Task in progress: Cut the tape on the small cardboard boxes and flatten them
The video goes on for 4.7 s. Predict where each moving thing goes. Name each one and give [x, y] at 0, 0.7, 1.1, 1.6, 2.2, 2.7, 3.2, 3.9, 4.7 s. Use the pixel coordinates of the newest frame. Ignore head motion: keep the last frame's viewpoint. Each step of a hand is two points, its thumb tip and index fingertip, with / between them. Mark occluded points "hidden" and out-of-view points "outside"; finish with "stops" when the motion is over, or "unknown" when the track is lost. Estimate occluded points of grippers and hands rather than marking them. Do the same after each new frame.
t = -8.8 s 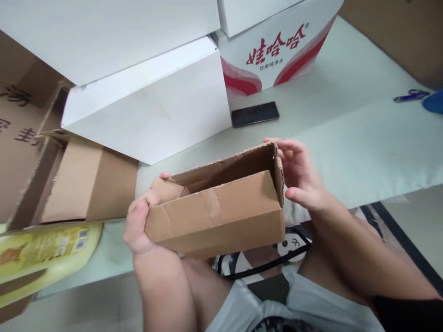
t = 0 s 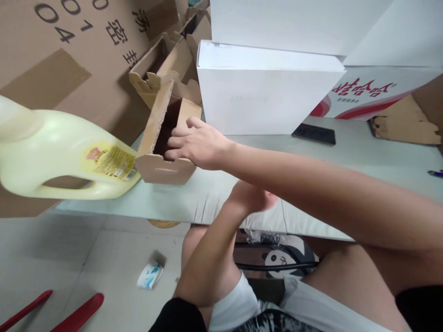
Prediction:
small brown cardboard box: [168, 134] [303, 170] [309, 186] [326, 172] [323, 171] [308, 167] [305, 176] [308, 176] [346, 191]
white utility knife: hidden [347, 180] [347, 180] [347, 180] [347, 180] [327, 179] [314, 178] [336, 161] hidden
left hand: [276, 191]/[276, 195] [314, 142]/[288, 155] [295, 152]/[288, 127] [275, 155]/[271, 127] [314, 157]/[295, 130] [291, 144]/[274, 129] [298, 147]/[280, 135] [289, 151]/[282, 138] [306, 167]/[303, 170]
right hand: [180, 148]/[171, 160] [307, 209]/[292, 212] [322, 219]/[304, 222] [380, 220]/[373, 207] [337, 217]/[320, 183] [355, 186]/[327, 164] [317, 182]/[313, 179] [337, 158]/[334, 161] unknown

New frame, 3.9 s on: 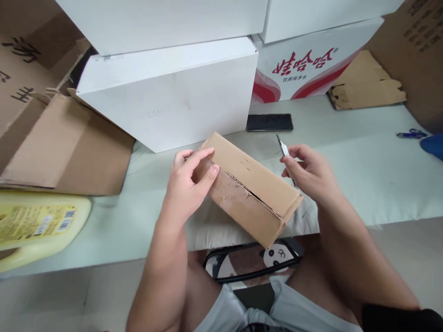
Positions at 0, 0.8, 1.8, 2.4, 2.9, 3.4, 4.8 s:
small brown cardboard box: [248, 189] [278, 205] [276, 202] [275, 202] [273, 201] [272, 200] [277, 202]
white utility knife: [287, 157] hidden [302, 206] [300, 208] [301, 210] [300, 211] [334, 212]
left hand: [217, 166]/[213, 150] [233, 184]/[238, 184] [230, 183]/[236, 183] [230, 183]/[237, 183] [230, 183]/[237, 183] [230, 183]/[236, 182] [238, 184]/[236, 183]

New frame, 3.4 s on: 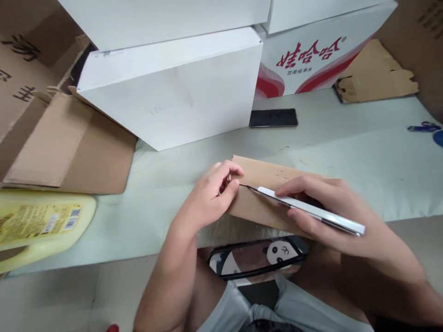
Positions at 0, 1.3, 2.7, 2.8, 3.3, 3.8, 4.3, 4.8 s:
small brown cardboard box: [278, 197] [283, 199] [289, 198] [289, 198] [289, 199] [289, 199] [281, 191] [245, 168]
white utility knife: [308, 208] [345, 209] [288, 159] [288, 160] [281, 157] hidden hidden hidden
left hand: [235, 180]/[240, 179] [242, 181]/[240, 180] [238, 180]/[238, 178] [238, 180]/[238, 178] [238, 180]/[238, 177] [238, 180]/[238, 177] [228, 167]/[220, 153] [196, 154]/[202, 144]
right hand: [284, 210]/[278, 206] [315, 201]/[309, 209] [296, 147]/[289, 158] [297, 146]/[289, 157] [289, 165]/[291, 160] [298, 147]/[299, 150] [325, 149]/[313, 158] [317, 153]/[308, 152]

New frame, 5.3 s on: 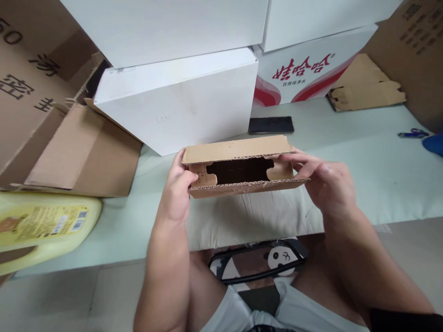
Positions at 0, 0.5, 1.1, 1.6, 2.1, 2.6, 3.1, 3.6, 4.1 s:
left hand: [197, 174]/[198, 150] [201, 166]/[193, 153] [200, 161]/[192, 158] [202, 162]/[192, 159] [207, 162]/[194, 160] [213, 164]/[196, 162] [213, 165]/[195, 163] [215, 172]/[194, 163] [216, 173]/[195, 163]
right hand: [316, 165]/[297, 183] [309, 168]/[295, 188] [303, 170]/[294, 190] [301, 171]/[294, 191] [299, 168]/[293, 192] stops

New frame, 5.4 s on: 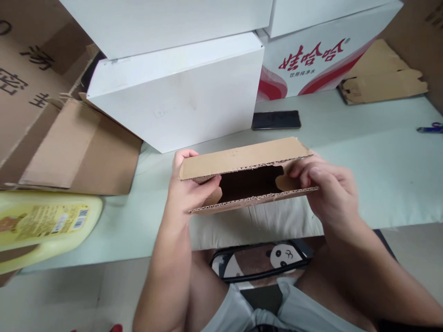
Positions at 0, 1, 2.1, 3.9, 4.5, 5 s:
small brown cardboard box: [249, 175] [248, 175] [247, 176] [238, 177] [236, 175] [238, 178]
left hand: [217, 178]/[195, 161] [218, 177]/[196, 161] [218, 177]/[192, 155] [186, 184]/[187, 170] [186, 174]/[188, 167] [187, 158]/[183, 165]
right hand: [306, 167]/[305, 191] [305, 166]/[305, 192] [304, 166]/[304, 191] [305, 181]/[277, 176] [301, 180]/[285, 190] [285, 216]/[291, 204]

